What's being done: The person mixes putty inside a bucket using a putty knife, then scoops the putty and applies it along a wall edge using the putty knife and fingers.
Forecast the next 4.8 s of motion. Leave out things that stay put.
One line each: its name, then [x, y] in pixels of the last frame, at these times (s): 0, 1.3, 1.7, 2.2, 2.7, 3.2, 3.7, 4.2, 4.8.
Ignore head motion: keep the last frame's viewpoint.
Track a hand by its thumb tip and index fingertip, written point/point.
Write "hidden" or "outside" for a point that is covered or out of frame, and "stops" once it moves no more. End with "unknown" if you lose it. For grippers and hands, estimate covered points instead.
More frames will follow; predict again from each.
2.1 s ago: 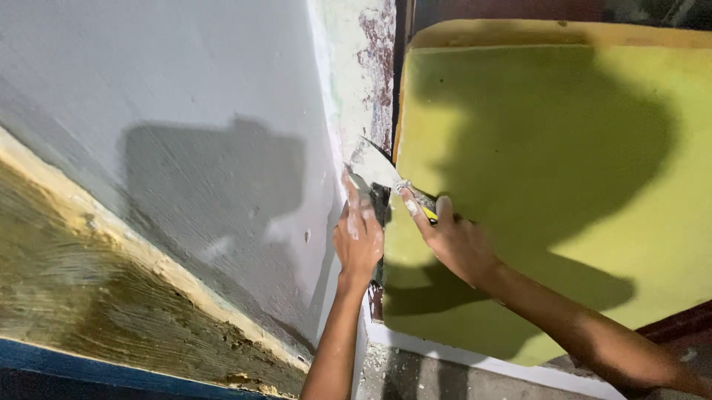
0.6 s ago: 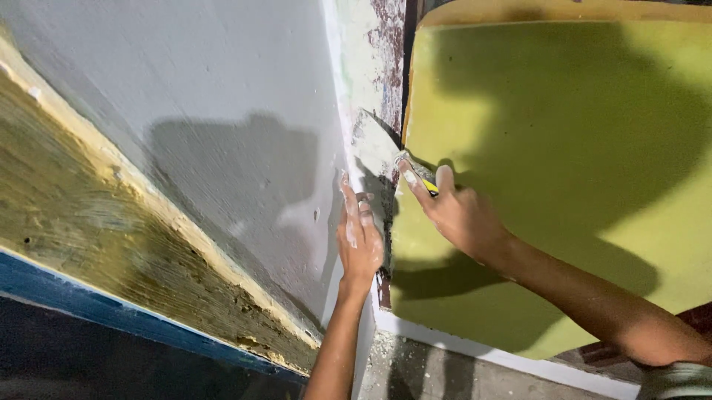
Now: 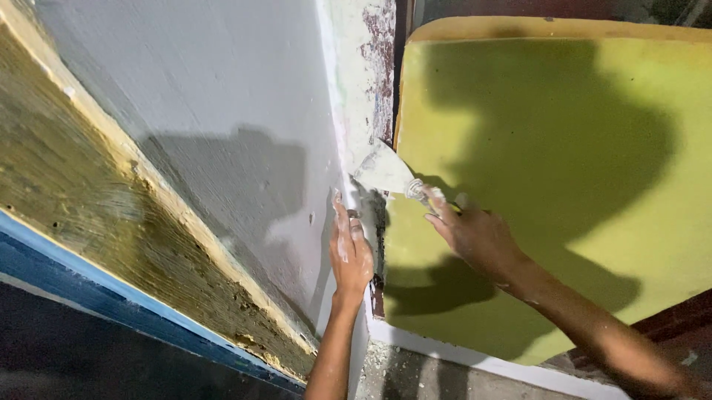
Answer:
putty knife with black and yellow handle: [408, 186] [395, 229] [397, 229] [396, 221] [394, 218] [403, 221] [384, 216] [388, 210] [393, 212]
left hand: [354, 222]/[335, 198] [374, 230]/[372, 205] [374, 225]/[372, 204] [369, 214]/[368, 210] [369, 215]/[368, 219] [368, 213]/[362, 201] [373, 219]/[361, 207] [372, 231]/[362, 209] [360, 223]/[353, 199]
right hand: [432, 227]/[430, 191] [410, 248]/[406, 246] [411, 247]/[409, 239] [411, 237]/[411, 227] [408, 236]/[407, 227] [419, 243]/[419, 237] [400, 235]/[403, 229] [403, 228]/[402, 214] [413, 232]/[410, 221]

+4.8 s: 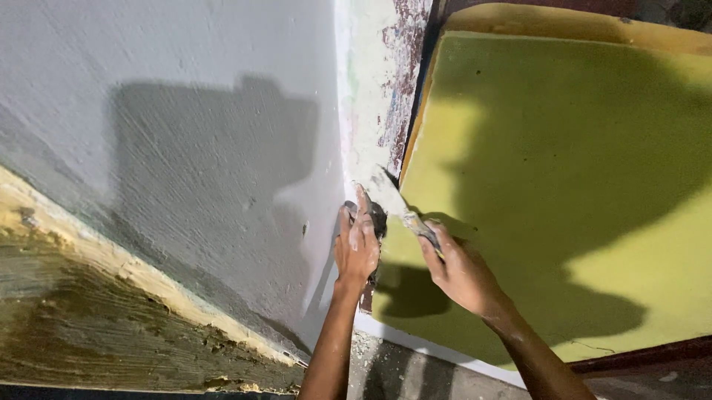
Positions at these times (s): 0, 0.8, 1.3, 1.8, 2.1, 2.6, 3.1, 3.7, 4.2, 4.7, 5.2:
putty knife with black and yellow handle: [407, 218] [414, 228] [416, 231] [415, 234] [407, 224] [395, 220] [409, 225] [401, 220] [401, 227] [422, 245] [393, 229]
left hand: [364, 223]/[359, 193] [375, 216]/[355, 189] [378, 227]/[356, 194] [374, 225]/[353, 194] [373, 228]/[350, 194] [373, 236]/[353, 207] [367, 235]/[351, 206] [370, 239]/[353, 205] [374, 235]/[362, 199] [372, 227]/[366, 196] [363, 258]/[350, 232]
right hand: [428, 247]/[427, 232] [432, 258]/[432, 238] [436, 259]/[437, 238] [434, 261]/[431, 238] [427, 250]/[424, 229] [415, 245]/[423, 230] [428, 252]/[440, 242] [417, 243]/[428, 236] [417, 246]/[424, 248] [440, 276]/[439, 270] [412, 252]/[420, 240]

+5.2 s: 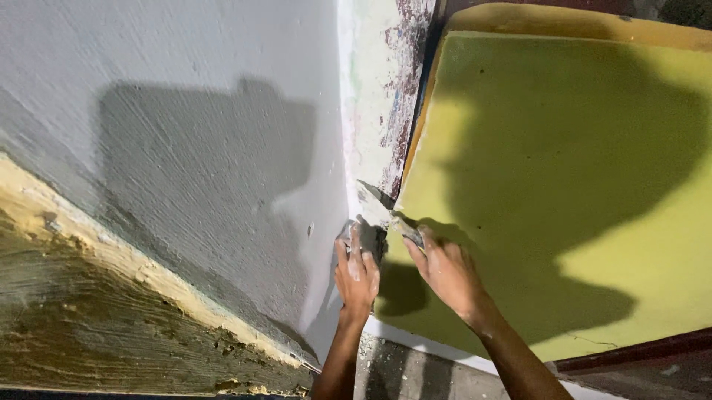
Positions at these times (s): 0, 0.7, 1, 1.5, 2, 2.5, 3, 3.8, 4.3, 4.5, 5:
putty knife with black and yellow handle: [394, 221] [404, 191] [415, 183] [394, 197] [405, 215] [408, 217] [425, 245] [416, 218] [390, 203] [395, 201] [416, 185]
left hand: [365, 251]/[351, 226] [368, 248]/[359, 221] [367, 244]/[357, 220] [359, 247]/[351, 219] [367, 223]/[353, 190] [375, 224]/[369, 188] [370, 220]/[365, 190] [371, 217]/[363, 187] [357, 246]/[350, 224] stops
right hand: [414, 244]/[421, 232] [420, 206]/[440, 190] [431, 204]/[453, 175] [412, 215]/[427, 194] [423, 226]/[423, 220] [425, 233]/[426, 219] [444, 265]/[445, 249] [435, 238]/[436, 222] [405, 216]/[420, 201] [410, 214]/[428, 203] [434, 215]/[455, 197]

